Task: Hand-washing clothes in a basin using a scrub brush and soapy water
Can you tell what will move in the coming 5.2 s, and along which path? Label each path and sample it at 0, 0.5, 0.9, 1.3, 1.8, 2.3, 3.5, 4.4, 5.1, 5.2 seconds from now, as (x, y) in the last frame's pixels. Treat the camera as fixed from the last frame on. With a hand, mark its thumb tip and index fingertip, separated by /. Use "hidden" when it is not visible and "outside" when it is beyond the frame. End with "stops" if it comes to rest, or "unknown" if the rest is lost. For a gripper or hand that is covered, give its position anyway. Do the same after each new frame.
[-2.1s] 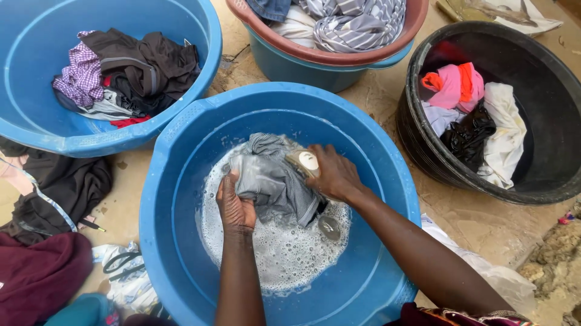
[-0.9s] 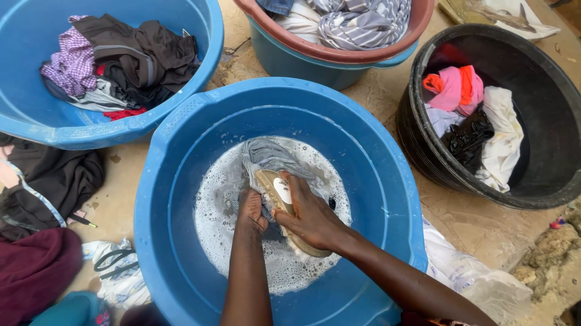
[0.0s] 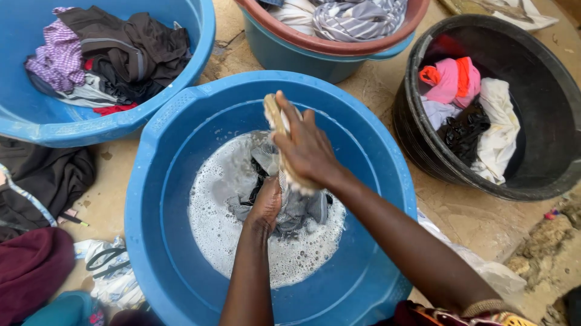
gray striped garment: (290, 204) (290, 227) (291, 175) (276, 197) (270, 198) (273, 189) (266, 186) (273, 177) (281, 216) (287, 207)
tan and white scrub brush: (286, 143) (275, 163) (271, 198) (316, 171) (306, 183) (315, 176) (310, 176) (251, 212) (278, 158) (297, 152)
left hand: (262, 178)/(282, 186) (278, 180)/(292, 181) (280, 183)/(289, 178) (244, 168)/(247, 172) (248, 183)/(240, 183) (240, 169)/(224, 164) (218, 165)/(236, 172) (263, 176)/(257, 197) (256, 176)/(266, 173) (263, 169)/(266, 187)
right hand: (275, 143)/(277, 100) (269, 163)/(260, 126) (265, 215)/(256, 169) (297, 174)/(307, 134) (299, 191)/(296, 158) (303, 181)/(308, 150) (296, 182)/(305, 152) (253, 222)/(244, 178) (266, 158)/(267, 115) (280, 150)/(284, 109)

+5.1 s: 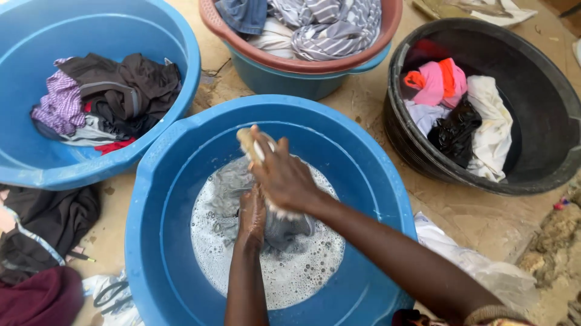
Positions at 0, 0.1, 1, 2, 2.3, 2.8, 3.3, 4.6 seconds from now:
gray striped garment: (280, 226) (285, 218) (268, 211) (270, 212) (270, 213) (267, 209) (264, 203) (272, 206)
tan and white scrub brush: (265, 170) (282, 163) (304, 173) (301, 178) stops
left hand: (252, 190)/(262, 186) (257, 182)/(262, 199) (225, 175)/(237, 191) (221, 181)/(242, 185) (222, 176)/(241, 187) (215, 181)/(226, 191) (230, 184)/(206, 183) (242, 184)/(228, 175)
right hand: (253, 171)/(251, 130) (265, 163)/(267, 124) (291, 172)/(298, 139) (287, 179)/(292, 147) stops

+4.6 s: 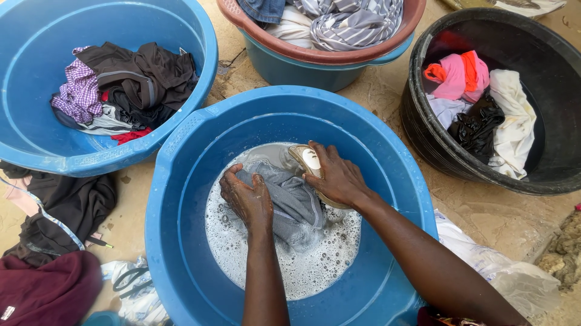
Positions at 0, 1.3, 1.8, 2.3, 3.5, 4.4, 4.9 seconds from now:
gray striped garment: (287, 201) (281, 214) (275, 202) (270, 197) (290, 239) (283, 195) (288, 212)
tan and white scrub brush: (316, 172) (322, 167) (318, 170) (260, 204) (288, 170) (297, 213) (326, 178)
left hand: (257, 179)/(243, 169) (287, 189)/(284, 182) (218, 172)/(241, 164) (236, 180)/(268, 189) (265, 175)/(274, 169) (250, 180)/(265, 181) (237, 166)/(254, 163)
right hand: (304, 174)/(310, 144) (309, 166)/(318, 136) (304, 168)/(311, 134) (257, 209)/(251, 170) (273, 166)/(279, 121) (281, 223)/(274, 178) (312, 190)/(313, 157)

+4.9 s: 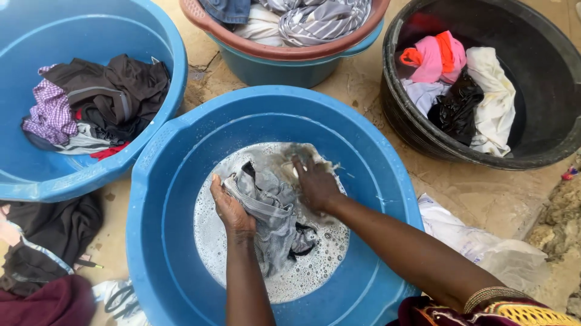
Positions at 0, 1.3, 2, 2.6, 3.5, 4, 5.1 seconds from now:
gray striped garment: (268, 216) (261, 219) (272, 205) (256, 226) (273, 242) stops
tan and white scrub brush: (305, 177) (289, 184) stops
left hand: (212, 175)/(231, 170) (211, 174)/(236, 183) (267, 191)/(258, 175) (189, 187)/(217, 183) (208, 170)/(227, 205) (216, 166)/(231, 204) (225, 162)/(238, 202)
right hand: (294, 190)/(292, 157) (270, 211)/(273, 208) (289, 170)/(290, 179) (264, 193)/(267, 199) (250, 206)/(246, 183) (254, 202)/(247, 201) (259, 202)/(259, 194)

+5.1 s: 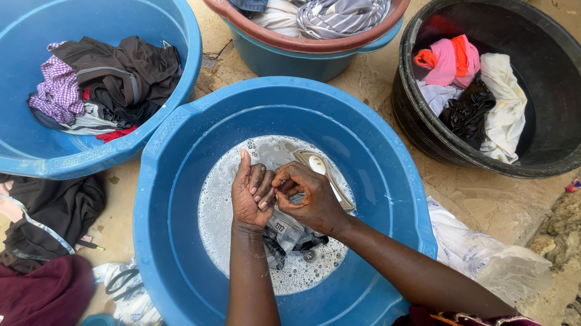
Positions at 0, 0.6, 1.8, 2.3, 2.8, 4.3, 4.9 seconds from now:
left hand: (240, 150)/(251, 191) (237, 154)/(247, 193) (256, 152)/(285, 152) (248, 154)/(278, 156) (245, 158)/(274, 157) (253, 157)/(278, 161) (237, 161)/(231, 165)
right hand: (274, 192)/(274, 184) (272, 198)/(272, 185) (286, 179)/(291, 155) (266, 203)/(274, 145) (276, 192)/(274, 148) (274, 203)/(274, 149) (295, 172)/(305, 131)

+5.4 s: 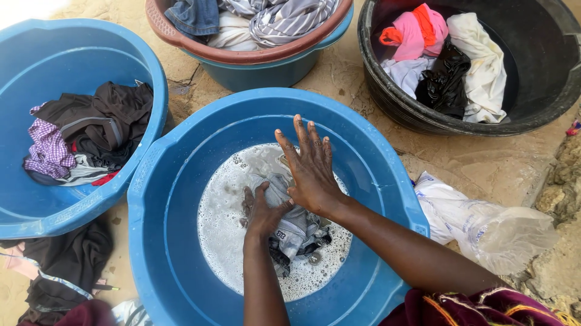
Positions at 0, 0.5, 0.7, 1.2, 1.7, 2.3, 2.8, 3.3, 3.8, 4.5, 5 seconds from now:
gray striped garment: (289, 225) (287, 228) (289, 230) (284, 221) (284, 218) (250, 195) (210, 193) (248, 199) (254, 181) (242, 196) (225, 193)
tan and white scrub brush: (288, 173) (288, 173) (288, 173) (288, 173) (288, 173) (288, 173) (288, 173) (288, 173) (288, 173) (297, 170) (256, 221)
left hand: (294, 201)/(271, 186) (293, 198)/(269, 182) (290, 197)/(268, 182) (281, 211)/(273, 204) (279, 220)/(274, 215) (219, 182)/(210, 183) (175, 183)/(154, 190) (226, 172)/(242, 178) (239, 178)/(248, 194) (199, 182)/(218, 175) (212, 178)/(236, 172)
right hand: (291, 188)/(276, 131) (283, 174)/(261, 133) (281, 174)/(252, 140) (292, 162)/(270, 142) (289, 161)/(277, 129) (267, 192)/(259, 176) (246, 224)/(236, 196) (263, 176)/(261, 191) (270, 169)/(270, 186) (293, 191)/(297, 157) (257, 219)/(244, 180)

